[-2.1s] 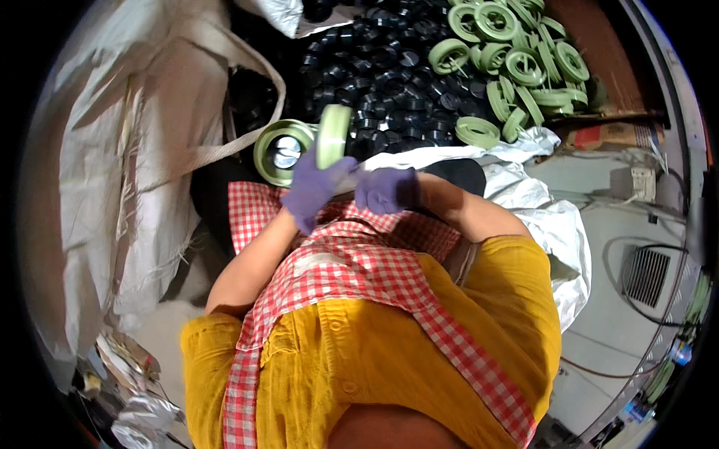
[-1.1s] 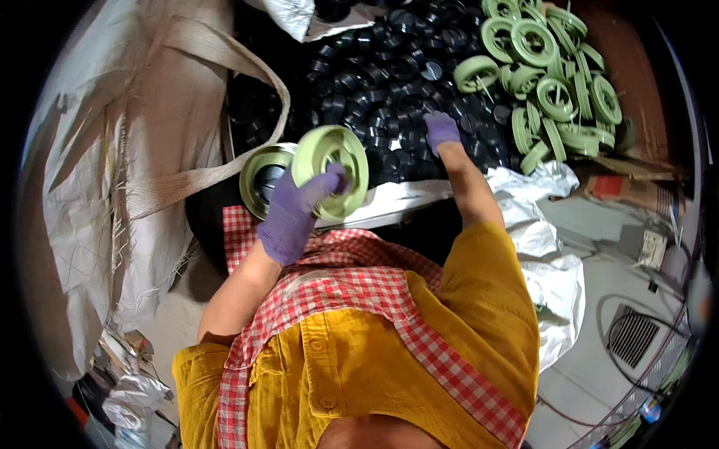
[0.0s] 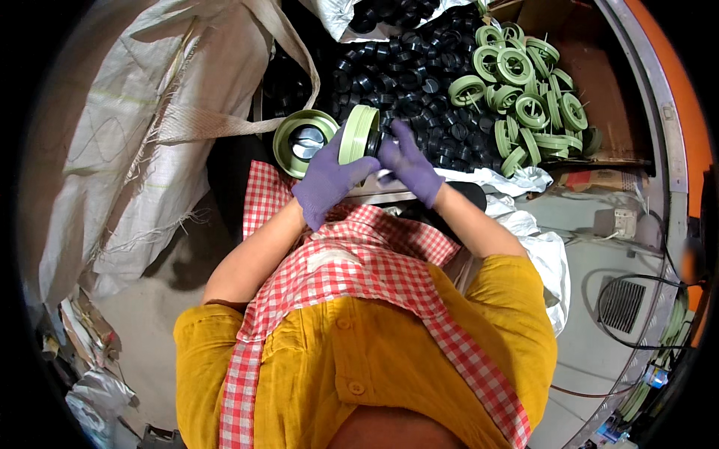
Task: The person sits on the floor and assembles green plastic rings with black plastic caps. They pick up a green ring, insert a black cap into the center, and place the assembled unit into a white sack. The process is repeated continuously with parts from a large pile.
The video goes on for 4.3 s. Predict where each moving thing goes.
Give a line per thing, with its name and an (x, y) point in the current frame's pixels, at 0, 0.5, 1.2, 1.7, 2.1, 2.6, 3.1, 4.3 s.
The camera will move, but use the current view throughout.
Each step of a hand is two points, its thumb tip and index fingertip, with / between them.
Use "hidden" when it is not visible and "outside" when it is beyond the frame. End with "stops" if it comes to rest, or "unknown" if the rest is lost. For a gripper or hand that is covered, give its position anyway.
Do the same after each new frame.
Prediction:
stack of green rings: (307, 144) (307, 144) (325, 149) (318, 141) hidden hidden hidden hidden
green plastic ring: (358, 136) (302, 142) (295, 145) (253, 176) hidden hidden hidden hidden
black plastic cap: (374, 140) (302, 141) (289, 147) hidden hidden hidden hidden hidden
heap of green rings: (528, 95) (528, 95) (528, 95) (528, 95) (528, 95) (528, 95) (532, 92) (511, 96)
left hand: (374, 164)/(368, 135) (288, 130)/(271, 113) (308, 174)/(288, 137) (288, 201)/(248, 158) unknown
right hand: (380, 149)/(377, 131) (369, 127)/(362, 134) (342, 140)/(339, 143) (375, 145)/(384, 115) unknown

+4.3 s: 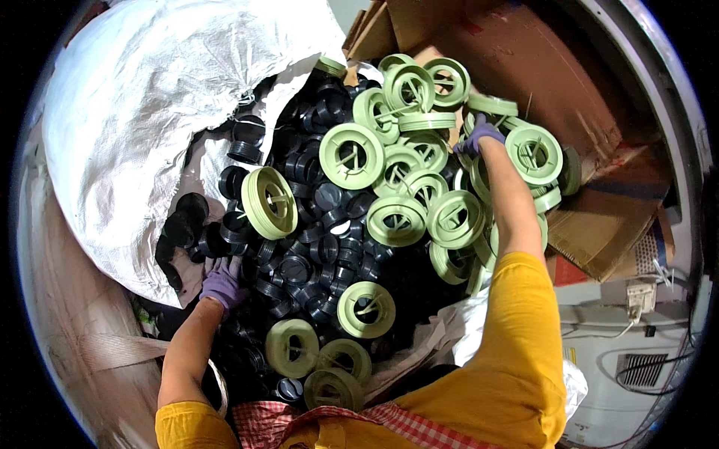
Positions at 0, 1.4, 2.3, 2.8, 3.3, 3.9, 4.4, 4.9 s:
heap of green rings: (438, 174) (385, 221) (381, 251) (402, 260) (381, 237) (384, 245) (379, 251) (374, 247)
left hand: (247, 293)/(235, 250) (242, 287)/(239, 264) (238, 287)/(228, 256) (238, 283)/(226, 254) (238, 281)/(226, 257) (239, 285)/(228, 257) (238, 280)/(229, 255) (238, 279)/(230, 252)
right hand: (457, 153)/(481, 120) (368, 219)/(352, 215) (381, 153)/(400, 141) (382, 235)/(365, 218) (521, 162)/(529, 163) (489, 174)/(507, 168) (413, 265)/(415, 244) (470, 323)/(481, 311)

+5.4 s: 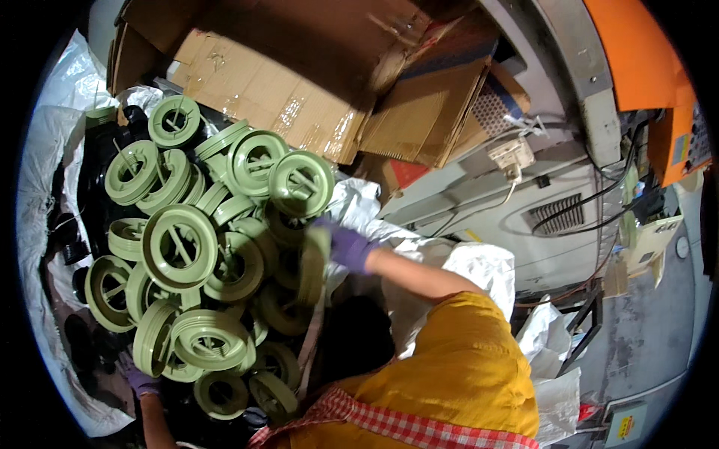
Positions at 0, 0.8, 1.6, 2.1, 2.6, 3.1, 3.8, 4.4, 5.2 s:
green plastic ring: hidden hidden hidden hidden hidden hidden (136, 221) hidden outside
heap of green rings: (213, 253) (213, 253) (213, 253) (213, 253) (211, 258) (194, 267) (208, 275) stops
open cardboard box: (309, 73) (317, 77) (315, 43) (304, 39) (314, 48) stops
left hand: (157, 359)/(135, 343) (154, 361)/(136, 348) (155, 356)/(131, 334) (154, 354)/(131, 329) (152, 353)/(130, 327) (154, 352)/(134, 337) (162, 355)/(137, 327) outside outside
right hand: (322, 264)/(312, 238) (383, 134)/(386, 137) (392, 137)/(393, 138) (366, 143)/(361, 152) (294, 172)/(293, 158) (247, 285)/(204, 265) (178, 219)/(175, 167) outside outside

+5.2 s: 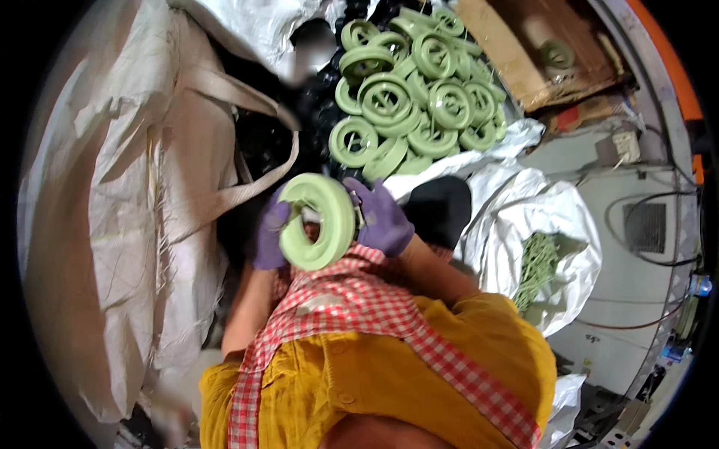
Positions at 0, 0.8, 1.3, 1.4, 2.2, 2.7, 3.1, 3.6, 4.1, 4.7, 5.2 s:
green plastic ring: (317, 221) (295, 194) (295, 194) (295, 194) (295, 194) (295, 194) (295, 194) (295, 194) (295, 194) (295, 194) hidden
green plastic ring: (354, 141) (333, 153) (346, 220) (342, 216) hidden hidden hidden hidden hidden hidden hidden
green plastic ring: (385, 159) (385, 159) (385, 159) (385, 159) (356, 161) (338, 154) (354, 199) (309, 169) (328, 192) (322, 190) hidden
green plastic ring: (386, 100) (386, 100) (386, 100) (386, 100) (386, 100) (386, 100) (386, 100) (386, 100) (385, 90) (383, 94) (344, 198)
left hand: (284, 203)/(303, 186) (328, 154)/(308, 120) (342, 209)/(338, 191) (332, 203)/(339, 196) (318, 175)/(307, 160) (316, 157)/(318, 136) (337, 198)/(322, 175) (293, 168)/(286, 152) (320, 203)/(314, 180) (325, 209)/(320, 191) (316, 172)/(329, 172)
right hand: (354, 204)/(344, 191) (362, 161)/(362, 165) (364, 207)/(343, 197) (364, 205)/(340, 198) (345, 156)/(367, 139) (418, 163)/(420, 154) (383, 182)/(353, 180) (399, 161)/(399, 156) (378, 103)/(379, 97) (387, 96)/(395, 79) (362, 183)/(343, 170)

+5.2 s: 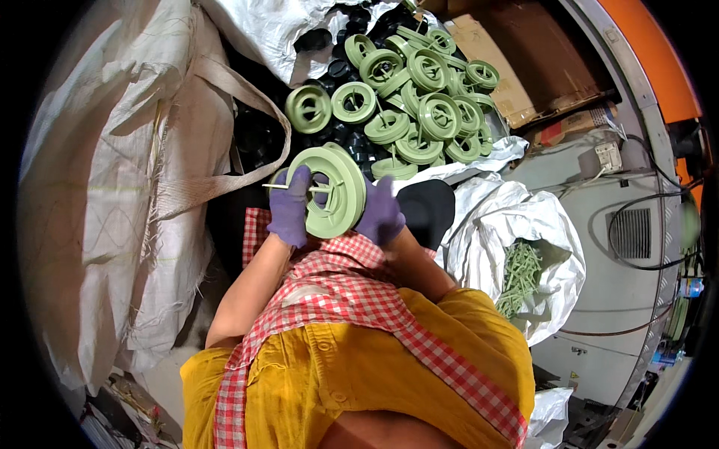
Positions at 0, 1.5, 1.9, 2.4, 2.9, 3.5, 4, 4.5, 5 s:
green plastic ring: (329, 191) (335, 188) (339, 197) (349, 237) (296, 171) (298, 167) (298, 151) (298, 151) hidden
green plastic ring: (439, 116) (439, 116) (439, 116) (439, 116) (439, 116) (439, 116) (441, 117) (341, 186) (294, 144)
left hand: (305, 167)/(317, 169) (312, 170)/(321, 166) (317, 186)/(314, 167) (342, 232)/(346, 215) (284, 164)/(271, 147) (324, 197)/(331, 171) (342, 176)/(335, 152) (315, 165)/(327, 160) (297, 160)/(276, 139)
right hand: (347, 181)/(331, 169) (345, 186)/(336, 164) (356, 190)/(356, 178) (350, 251)/(367, 217) (554, 273)/(559, 268) (522, 181)/(528, 171) (423, 136)/(438, 109) (366, 186)/(359, 165) (424, 147)/(445, 144)

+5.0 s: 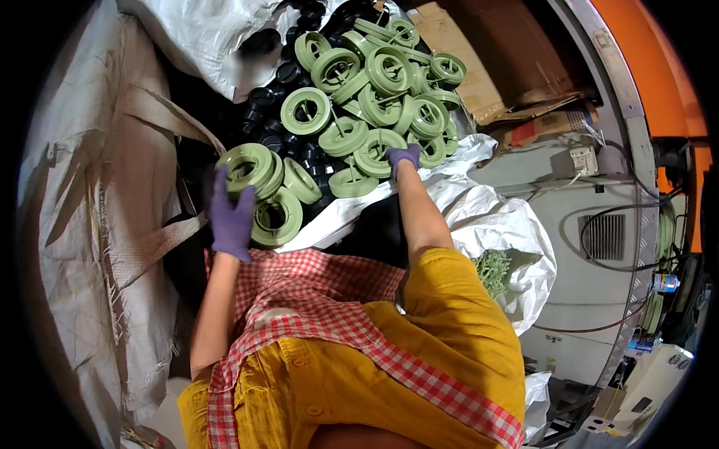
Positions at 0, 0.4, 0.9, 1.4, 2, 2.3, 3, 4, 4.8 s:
green plastic ring: (245, 171) (262, 151) (262, 151) (262, 151) hidden hidden hidden hidden hidden
green plastic ring: (380, 153) (344, 201) (307, 231) (235, 177) (265, 133) stops
green plastic ring: hidden hidden (368, 167) (367, 153) (322, 193) (299, 208) (202, 163) stops
green plastic ring: (381, 106) (381, 106) (381, 106) (381, 106) (381, 106) (381, 106) (374, 113) (306, 212) (264, 178)
left hand: (250, 188)/(225, 166) (336, 205)/(329, 172) (284, 218)/(294, 197) (223, 185)/(198, 171) (312, 202)/(296, 172) (287, 195)/(284, 181) (257, 191)/(240, 171) (300, 207)/(302, 194) (252, 200)/(233, 176)
right hand: (387, 152)/(410, 146) (370, 212)/(383, 176) (319, 257)/(310, 207) (362, 132)/(390, 132) (346, 202)/(340, 176) (317, 223)/(312, 183) (358, 134)/(375, 117) (322, 210)/(312, 174) (406, 65)/(426, 65)

